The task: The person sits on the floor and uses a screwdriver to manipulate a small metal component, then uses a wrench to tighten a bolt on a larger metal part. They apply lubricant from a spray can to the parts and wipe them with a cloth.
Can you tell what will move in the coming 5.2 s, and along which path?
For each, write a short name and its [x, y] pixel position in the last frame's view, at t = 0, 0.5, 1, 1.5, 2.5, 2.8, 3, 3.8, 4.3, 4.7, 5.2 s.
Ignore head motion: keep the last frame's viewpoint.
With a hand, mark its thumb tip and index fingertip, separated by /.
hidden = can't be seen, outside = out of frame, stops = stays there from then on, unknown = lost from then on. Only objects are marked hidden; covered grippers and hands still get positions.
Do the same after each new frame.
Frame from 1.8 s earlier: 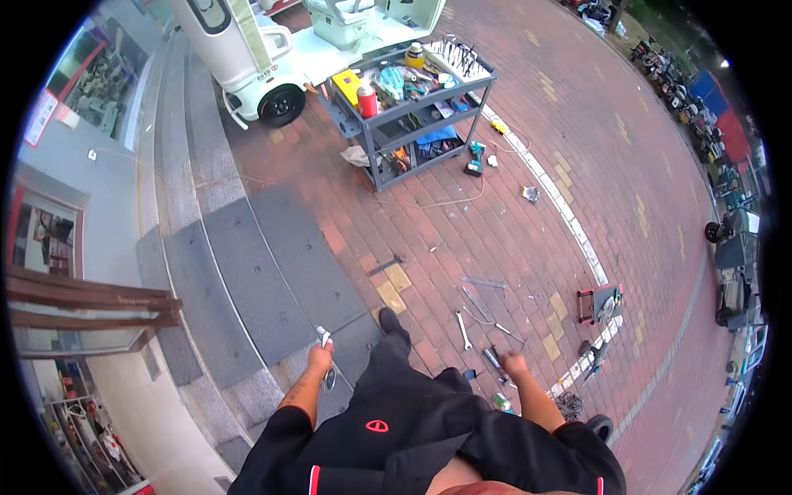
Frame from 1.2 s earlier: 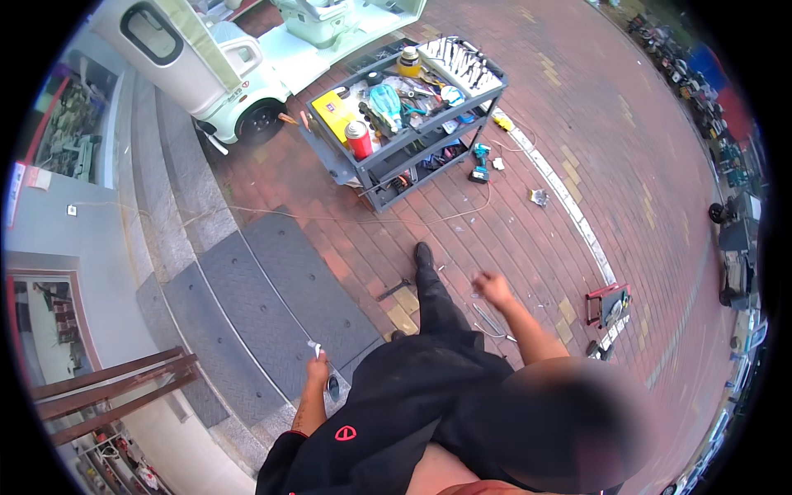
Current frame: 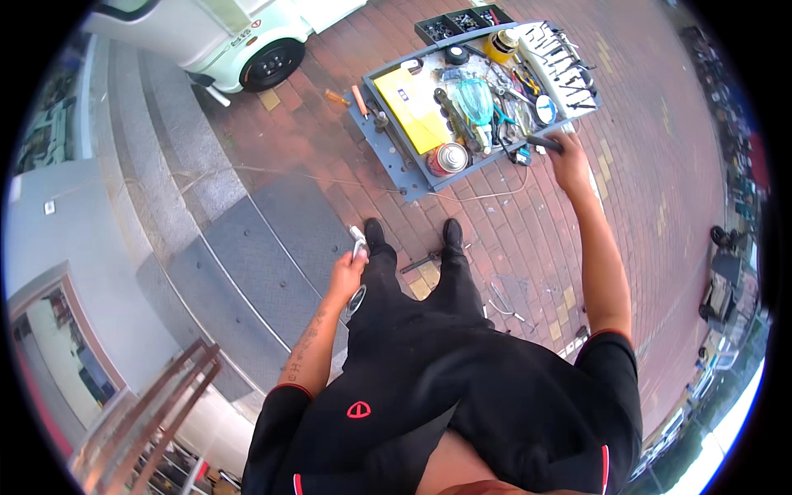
round chrome rear-view mirror with stem: [358, 295] [406, 295] [460, 365] [448, 396] [409, 355] [414, 318] [415, 304] [397, 291] [393, 290] [394, 284] [389, 279]
orange and black T-handle hex driver: [542, 142] [524, 298] [526, 354] [505, 385] [447, 356] [444, 326] [440, 310] [418, 298] stops
left hand: [364, 253]/[366, 266] [445, 235]/[438, 263] [517, 322]/[503, 344] [498, 364]/[483, 378] [446, 340]/[434, 347] [441, 313]/[433, 317] [437, 301]/[431, 308] [417, 292]/[406, 296] [414, 292]/[405, 292] [413, 290]/[405, 292] [412, 288]/[402, 283]
right hand: [552, 152]/[551, 141] [520, 307]/[531, 297] [518, 357]/[536, 358] [500, 390]/[515, 388] [439, 363]/[454, 356] [438, 330]/[448, 326] [435, 314]/[443, 313] [413, 303]/[422, 300] [416, 306]/[418, 304] [414, 304]/[408, 304] [416, 303]/[410, 301]

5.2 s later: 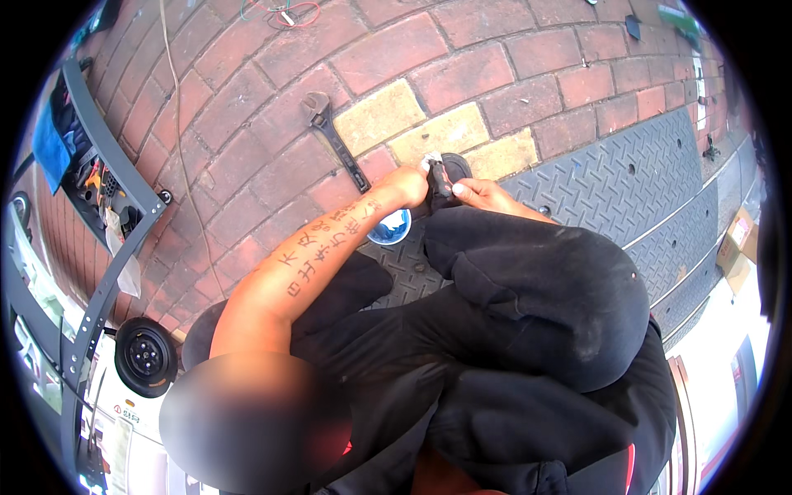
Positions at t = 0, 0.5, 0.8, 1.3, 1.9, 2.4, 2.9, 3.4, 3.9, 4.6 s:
round chrome rear-view mirror with stem: [391, 225] [395, 223] [416, 224] [458, 168] [458, 171] [414, 152] [393, 129] [403, 134] [402, 135] [396, 140]
orange and black T-handle hex driver: [439, 181] [442, 176] [452, 169] [499, 81] [487, 84] [463, 71] [484, 57] [460, 51] [454, 56] [448, 67]
left hand: [424, 168]/[412, 181] [425, 176]/[423, 178] [437, 170]/[436, 191] [455, 74]/[470, 111] [449, 74]/[457, 109] [417, 60]/[425, 94] [397, 42]/[405, 74] [393, 42]/[408, 74] [396, 43]/[410, 76] [401, 54]/[410, 87]
right hand: [455, 189]/[449, 200] [450, 196]/[453, 179] [459, 180]/[466, 173] [508, 99]/[512, 101] [493, 97]/[490, 98] [470, 97]/[479, 94] [484, 77]/[474, 65] [461, 72]/[444, 56] [452, 80]/[434, 61] [445, 93]/[432, 90]

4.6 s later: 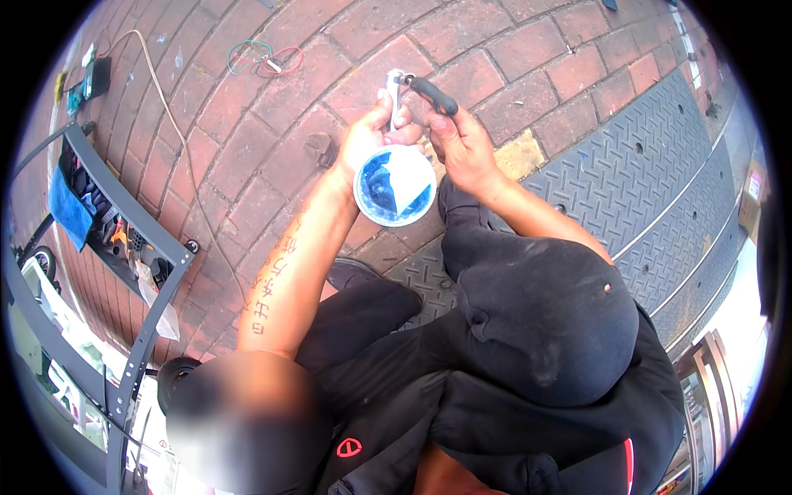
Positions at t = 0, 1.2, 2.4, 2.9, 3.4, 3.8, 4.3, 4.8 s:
round chrome rear-view mirror with stem: [395, 176] [367, 238] [269, 253] [268, 250] [267, 245] [278, 234] [282, 225] [272, 231]
orange and black T-handle hex driver: [429, 94] [414, 152] [301, 178] [324, 180] [253, 146] [209, 189] [271, 215] [297, 153]
left hand: [383, 90]/[397, 122] [365, 129]/[375, 184] [227, 170]/[254, 214] [219, 174]/[245, 215] [212, 172]/[240, 210] [223, 157]/[252, 197] [223, 153]/[253, 191] [227, 155]/[252, 190]
right hand: [432, 120]/[421, 118] [438, 188]/[414, 189] [406, 144]/[417, 131] [370, 171]/[366, 163] [338, 130]/[325, 95] [347, 159]/[300, 113] [349, 250]/[314, 222] [384, 136]/[320, 135]

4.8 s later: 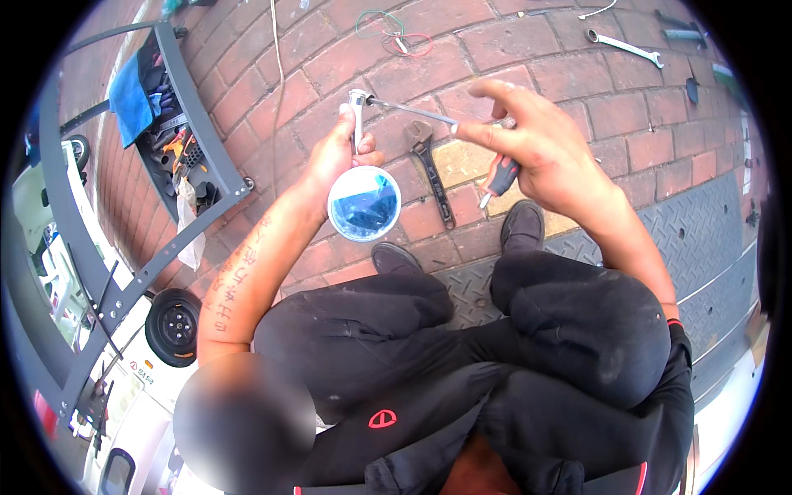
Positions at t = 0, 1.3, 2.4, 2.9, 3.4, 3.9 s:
round chrome rear-view mirror with stem: [364, 193] [518, 206] [495, 206] [533, 161] [462, 144] [415, 161]
orange and black T-handle hex driver: [470, 130] [645, 47] hidden [631, 33] [548, 43] [519, 83]
left hand: [347, 106]/[362, 147] [398, 81]/[483, 138] [396, 64]/[472, 130] [427, 55]/[495, 62] [354, 37]/[404, 51] [323, 47]/[385, 67]
right hand: [512, 149]/[469, 125] [704, 120]/[682, 64] [705, 126]/[686, 59] [679, 77]/[659, 24] [629, 68]/[590, 28] [556, 129]/[550, 87]

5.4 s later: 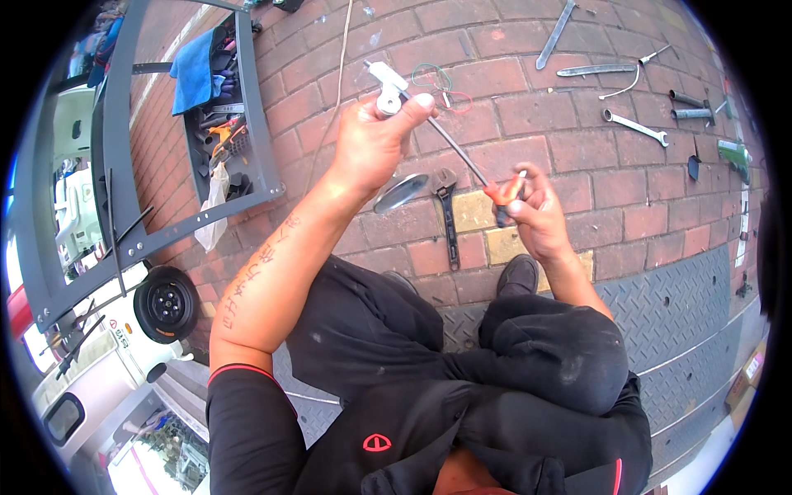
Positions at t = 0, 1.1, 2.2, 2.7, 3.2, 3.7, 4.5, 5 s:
round chrome rear-view mirror with stem: [401, 188] [347, 213] [441, 220] [441, 223] [443, 220] [446, 220] [494, 203] [470, 212]
orange and black T-handle hex driver: [476, 171] [401, 236] [464, 260] [464, 265] [464, 262] [462, 261] [450, 248] [441, 246]
black adjustable wrench: [449, 219] [460, 217] [542, 225] [538, 228] [540, 228] [541, 223] [521, 222] [521, 213]
left hand: [427, 101]/[429, 116] [418, 178]/[392, 183] [501, 225]/[492, 221] [504, 222]/[496, 226] [505, 226]/[496, 220] [502, 223]/[488, 217] [491, 221]/[481, 210] [491, 214]/[484, 203]
right hand: [513, 201]/[512, 168] [464, 228]/[469, 222] [558, 248]/[559, 239] [554, 250]/[554, 241] [549, 244]/[552, 238] [555, 243]/[558, 237] [533, 242]/[538, 241] [536, 233]/[537, 231]

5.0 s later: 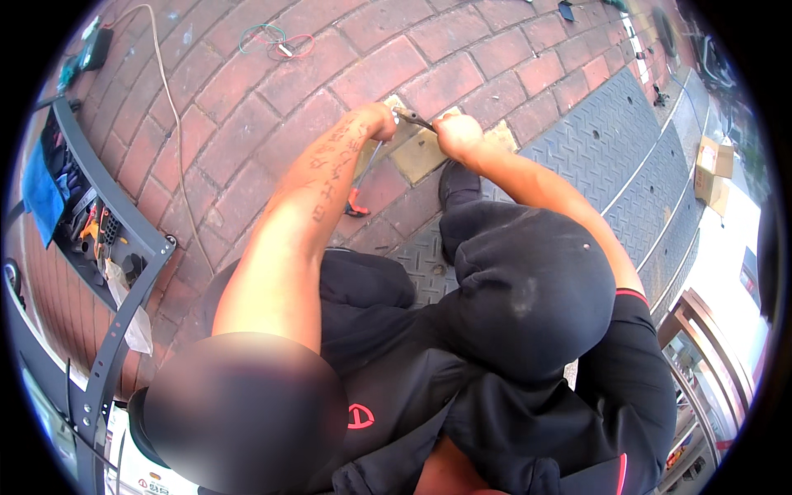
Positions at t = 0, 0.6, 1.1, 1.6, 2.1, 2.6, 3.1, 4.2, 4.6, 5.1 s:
round chrome rear-view mirror with stem: [370, 146] [346, 172] [345, 174] [339, 168] [336, 165] [333, 162] [332, 151] stops
orange and black T-handle hex driver: [356, 196] [389, 196] [393, 196] [379, 192] [367, 191] [380, 193] [379, 192] [373, 191] stops
black adjustable wrench: [421, 123] [426, 130] [444, 129] stops
left hand: [391, 137]/[378, 131] [405, 141]/[387, 143] [403, 143]/[388, 146] [401, 144]/[384, 146] [398, 143]/[382, 145] [398, 141]/[379, 143] stops
right hand: [446, 135]/[445, 133] [448, 140]/[445, 138] [450, 190]/[453, 182] [370, 218]/[380, 219] [354, 202]/[364, 213] [368, 211]/[374, 218] [366, 206]/[374, 217] [360, 202]/[366, 209] [356, 206]/[367, 211] [361, 212]/[363, 211]

